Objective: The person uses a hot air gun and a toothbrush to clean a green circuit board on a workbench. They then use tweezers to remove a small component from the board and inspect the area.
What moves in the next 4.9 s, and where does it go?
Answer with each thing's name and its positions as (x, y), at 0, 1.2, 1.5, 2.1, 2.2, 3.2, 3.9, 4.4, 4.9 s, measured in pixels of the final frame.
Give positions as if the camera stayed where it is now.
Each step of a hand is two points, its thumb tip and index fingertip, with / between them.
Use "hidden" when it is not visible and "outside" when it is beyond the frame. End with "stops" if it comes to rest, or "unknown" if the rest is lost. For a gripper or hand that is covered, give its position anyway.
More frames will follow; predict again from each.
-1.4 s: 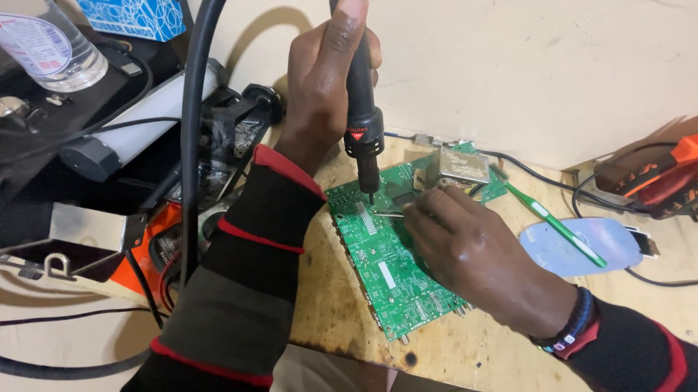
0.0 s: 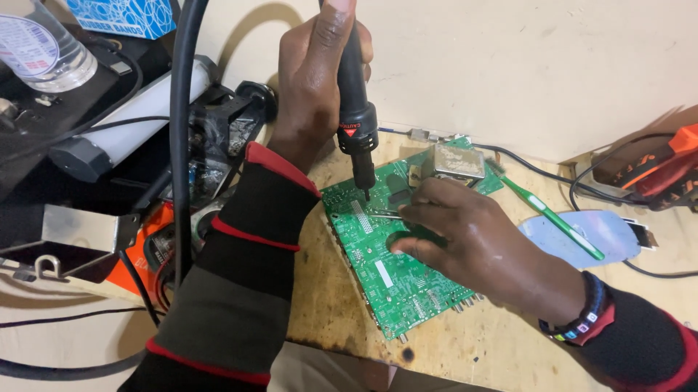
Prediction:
metal tweezers: (401, 218) (404, 222) (405, 223) (406, 225) (396, 225) (387, 219) stops
left hand: (336, 7)/(368, 59) (346, 10)/(374, 62) (353, 14)/(379, 68) (349, 9)/(374, 64) stops
right hand: (394, 254)/(399, 219) (392, 247)/(407, 229) (392, 246)/(411, 232) (433, 231)/(398, 223) (444, 236)/(403, 228) (429, 249)/(393, 222) (418, 232)/(393, 217) stops

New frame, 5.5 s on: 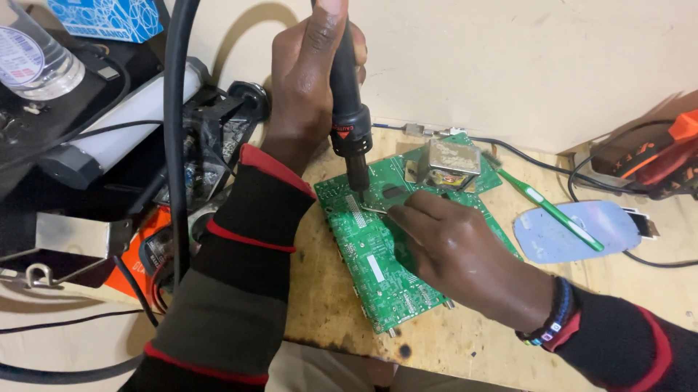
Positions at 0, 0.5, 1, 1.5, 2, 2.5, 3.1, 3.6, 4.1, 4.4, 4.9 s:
black hot air gun: (347, 100) (348, 99) (345, 97) (344, 98) (345, 98) (333, 89) (337, 91) (347, 100) stops
metal tweezers: (383, 212) (385, 212) (388, 211) (384, 208) (383, 202) (404, 173) (385, 192) (405, 203) (387, 211) stops
left hand: (327, 9)/(363, 60) (326, 6)/(363, 62) (323, 1)/(359, 61) (323, 3)/(360, 61) (323, 6)/(360, 61) outside/(345, 52) outside/(348, 62) (334, 10)/(367, 67) (328, 8)/(361, 66) stops
right hand: (419, 230)/(388, 214) (416, 221)/(391, 212) (428, 225)/(396, 211) (421, 219)/(390, 207) (423, 220)/(391, 206) (468, 193)/(416, 184) (416, 209)/(390, 190) (428, 210)/(397, 194) (415, 230)/(395, 213) (420, 240)/(399, 218) (412, 239)/(392, 221)

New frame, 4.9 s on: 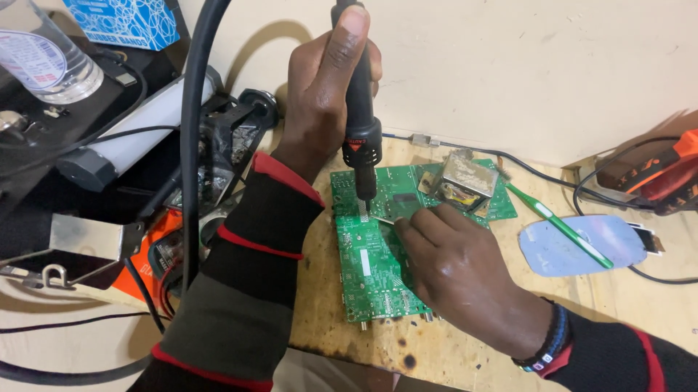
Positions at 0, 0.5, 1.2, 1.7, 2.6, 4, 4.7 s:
right hand: (419, 248)/(399, 230) (413, 242)/(404, 240) (411, 236)/(401, 230) (415, 239)/(401, 232) (425, 240)/(405, 230) (412, 232)/(396, 225) (402, 227)/(398, 229)

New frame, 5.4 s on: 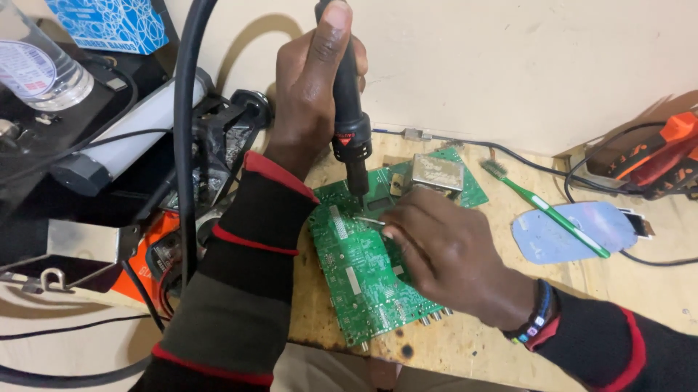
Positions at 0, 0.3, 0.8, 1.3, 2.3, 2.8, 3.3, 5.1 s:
black hot air gun: (348, 107) (348, 104) (346, 98) (317, 82) outside (123, 220) (146, 237) (61, 270)
metal tweezers: (380, 223) (443, 187) (489, 223) (521, 249) (591, 297) stops
green circuit board: (393, 246) (406, 224) stops
left hand: (333, 19)/(361, 74) (333, 15)/(362, 69) (329, 8)/(361, 70) (255, 4)/(321, 35) (246, 49)/(239, 37) (48, 320)/(32, 289) (106, 313)/(89, 293) (378, 253)/(505, 115)
right hand: (391, 225)/(384, 223) (432, 195)/(434, 191) (548, 224)/(535, 227) (530, 245)/(514, 219) (522, 220)/(518, 228) (588, 231)/(578, 218) (575, 207)/(563, 221) (500, 110)/(476, 75)

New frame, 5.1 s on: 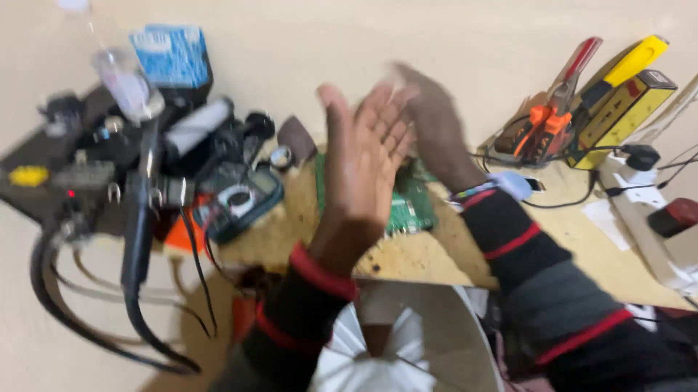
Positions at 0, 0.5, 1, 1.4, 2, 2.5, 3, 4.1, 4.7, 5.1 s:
metal tweezers: (472, 202) (472, 202) (472, 202) (454, 157) (346, 164) (343, 162) (345, 163) (344, 162) (347, 165) (346, 150)
left hand: (311, 99)/(383, 81) (325, 51)/(318, 46) (331, 97)/(330, 100) (326, 109)/(331, 118) (289, 97)/(331, 122) (278, 104)/(331, 122) (277, 104)/(329, 121) (286, 103)/(329, 123) stops
right hand: (392, 87)/(385, 76) (443, 98)/(425, 99) (461, 162)/(446, 163) (451, 165)/(453, 161) (379, 174)/(355, 170) (374, 179)/(348, 170) (372, 169)/(352, 171) (371, 170)/(350, 167) (367, 170)/(353, 167) (373, 164)/(355, 159)

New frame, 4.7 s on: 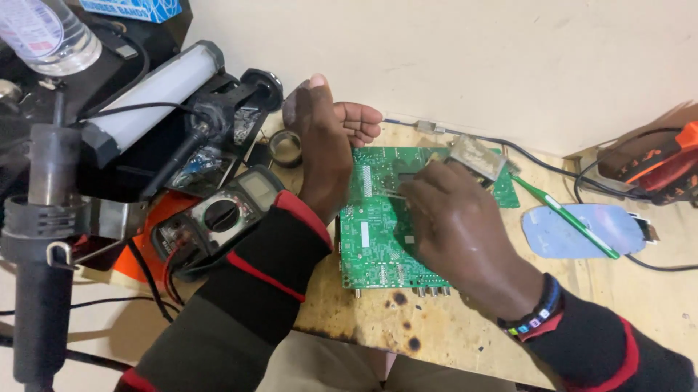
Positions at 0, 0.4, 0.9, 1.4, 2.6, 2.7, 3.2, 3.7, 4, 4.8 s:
metal tweezers: (397, 196) (399, 176) (488, 148) hidden hidden hidden (470, 134) (489, 109) (466, 112) (452, 107)
green circuit board: (409, 219) (409, 219) (409, 219) (417, 221) (455, 96) (452, 95) stops
small metal transformer: (476, 160) (476, 160) (476, 163) (606, 256) stops
left hand: (311, 81)/(379, 120) (312, 78)/(378, 117) (319, 76)/(377, 118) (331, 74)/(383, 119) (372, 66)/(372, 59) (373, 68)/(373, 57) (377, 86)/(357, 51) (373, 95)/(367, 62) (373, 97)/(373, 74) (373, 102)/(373, 77)
right hand: (421, 198)/(399, 189) (433, 194)/(406, 181) (456, 184)/(477, 158) (554, 295)/(593, 221) (611, 130)/(555, 88) (518, 182)/(474, 147) (463, 137)/(444, 119) (467, 114)/(453, 111) (437, 129)/(451, 112) (427, 112)/(439, 104)

